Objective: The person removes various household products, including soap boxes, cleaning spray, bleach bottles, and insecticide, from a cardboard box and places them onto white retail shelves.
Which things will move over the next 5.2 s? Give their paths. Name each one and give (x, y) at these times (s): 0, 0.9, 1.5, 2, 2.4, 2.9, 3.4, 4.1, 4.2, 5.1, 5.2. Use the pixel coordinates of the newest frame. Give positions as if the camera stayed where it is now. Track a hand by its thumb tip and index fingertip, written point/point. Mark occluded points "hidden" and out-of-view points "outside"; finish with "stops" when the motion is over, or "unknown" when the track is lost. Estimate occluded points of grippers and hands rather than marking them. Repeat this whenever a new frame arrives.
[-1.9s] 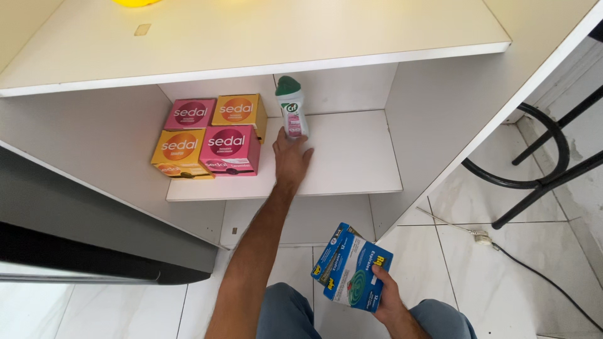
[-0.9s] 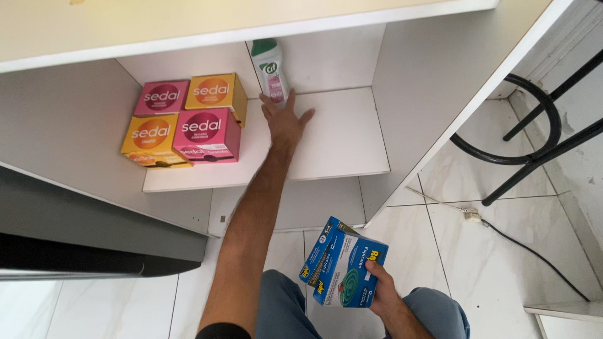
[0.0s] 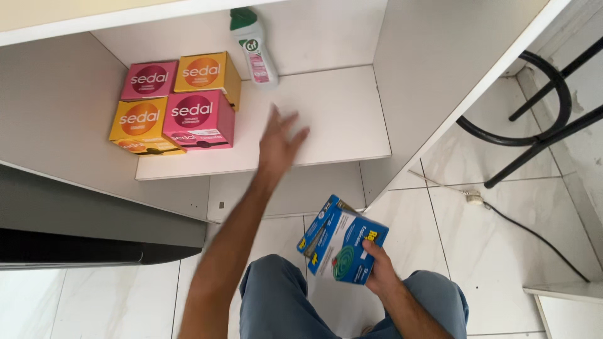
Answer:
blue and gold Raid box: (318, 229) (294, 172) (312, 97) (305, 84) (307, 99) (317, 74) (320, 57) (337, 62) stops
blue and white Raid box: (353, 249) (370, 239) (366, 237) (363, 239) (364, 239) (359, 242) (356, 245) (358, 237) (357, 237) (350, 193) (336, 146)
left hand: (306, 131)/(296, 114) (274, 181)/(276, 170) (316, 119)/(291, 99) (301, 108)/(278, 98) (297, 123)/(274, 102) (303, 94)/(300, 84) (302, 77)/(298, 68) (352, 224)/(349, 195) (348, 237)/(348, 214) (335, 212)/(334, 186) (329, 173)/(321, 149)
right hand: (363, 241)/(349, 228) (389, 238)/(377, 223) (384, 234)/(373, 221) (382, 235)/(370, 223) (383, 237)/(370, 224) (376, 239)/(365, 224) (373, 242)/(361, 225) (370, 230)/(368, 222) (369, 232)/(368, 223) (391, 228)/(383, 206) (382, 226)/(374, 209)

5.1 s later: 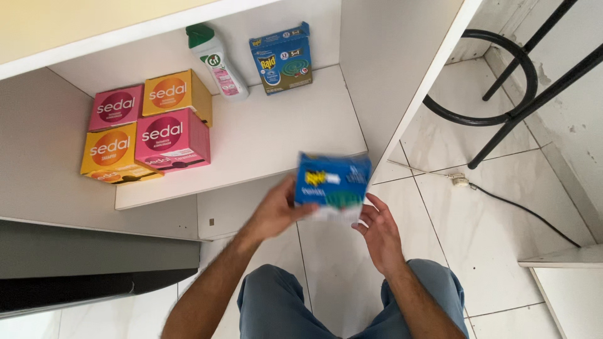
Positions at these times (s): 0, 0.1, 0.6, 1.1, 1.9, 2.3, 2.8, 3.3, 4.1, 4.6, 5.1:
blue and white Raid box: (332, 186) (311, 142) (285, 77) (289, 70) (285, 76) stops
left hand: (319, 206)/(316, 182) (308, 169)/(298, 147) (284, 93)/(266, 76) (287, 90)/(259, 75) (294, 111)/(262, 92) (347, 173)/(322, 153) outside unknown
right hand: (378, 215)/(368, 195) (369, 214)/(360, 199) (349, 225)/(344, 217) (341, 232)/(337, 222) (324, 247)/(320, 237) (332, 300)/(331, 294) outside unknown

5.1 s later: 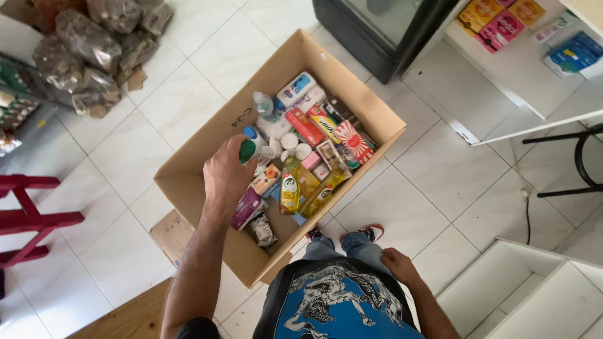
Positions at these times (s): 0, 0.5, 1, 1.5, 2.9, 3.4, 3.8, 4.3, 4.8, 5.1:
white Cif bottle with green cap: (250, 152) (470, 136) (573, 110) (557, 69) (543, 39) (543, 34) (543, 31) stops
left hand: (255, 159)/(245, 140) (471, 145)/(472, 112) (567, 114)/(576, 95) (550, 74)/(561, 60) (538, 55)/(544, 42) (546, 67)/(553, 49) (550, 75)/(567, 52) (554, 111)/(558, 80) (381, 138)/(366, 112) (254, 171)/(243, 159)
right hand: (380, 256)/(381, 252) (414, 266)/(412, 264) (416, 259)/(412, 259) (402, 224)/(411, 224) (446, 208)/(444, 210) (433, 213)/(432, 217) (406, 228)/(410, 227) (446, 268)/(446, 268) (436, 242)/(434, 240) (403, 246)/(404, 243)

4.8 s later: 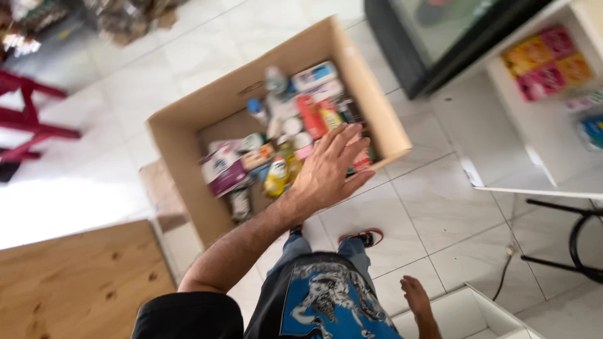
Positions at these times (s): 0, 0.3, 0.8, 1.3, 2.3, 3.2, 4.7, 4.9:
white Cif bottle with green cap: (239, 145) (239, 145) (239, 145) (239, 145) (245, 139) (467, 170) (586, 112) (587, 112)
white and purple Ala detergent bag: (224, 170) (224, 170) (233, 168) (238, 172) (236, 178) stops
left hand: (372, 173)/(366, 141) (241, 160)/(234, 144) (238, 189)/(231, 159) (240, 185)/(232, 152) (244, 153)/(237, 140) (452, 183)/(442, 160) (576, 121)/(578, 104) (586, 117)/(588, 108)
right hand: (403, 280)/(403, 277) (369, 275)/(371, 272) (364, 286)/(364, 285) (350, 288)/(352, 286) (350, 305)/(349, 304) (385, 299)/(381, 297) (427, 238)/(432, 247) (432, 240)/(438, 249)

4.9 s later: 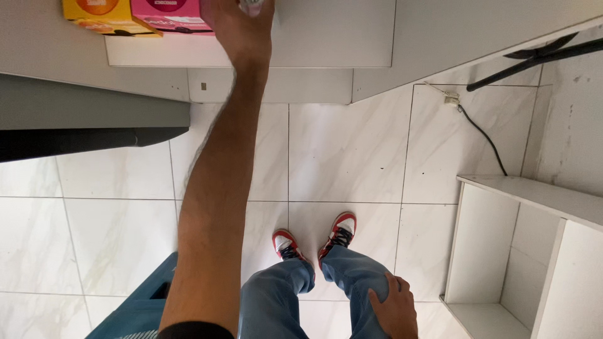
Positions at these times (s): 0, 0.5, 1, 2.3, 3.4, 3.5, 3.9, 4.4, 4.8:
white Cif bottle with green cap: (251, 7) hidden hidden outside stops
left hand: outside outside (308, 58)/(265, 36) outside outside outside outside outside outside
right hand: (370, 289)/(388, 274) (374, 280)/(390, 266) (367, 303)/(379, 287) outside outside outside outside outside outside

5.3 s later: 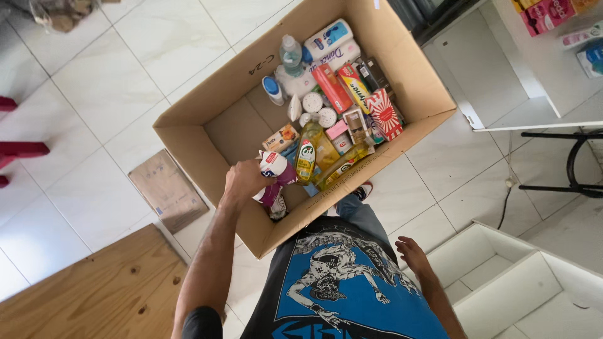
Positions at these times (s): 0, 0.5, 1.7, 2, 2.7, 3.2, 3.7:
white and purple Ala detergent bag: (274, 175) (407, 146) outside outside outside outside outside
left hand: (275, 182)/(263, 173) (399, 141)/(373, 136) (576, 129)/(576, 116) (566, 110)/(570, 102) (586, 85)/(600, 85) (591, 94)/outside (588, 69)/outside
right hand: (395, 240)/(398, 236) (396, 249)/(396, 247) (441, 231)/(434, 230) (428, 207)/(428, 212) (459, 198)/(459, 201) (470, 197)/(474, 199) (461, 200)/(469, 203)

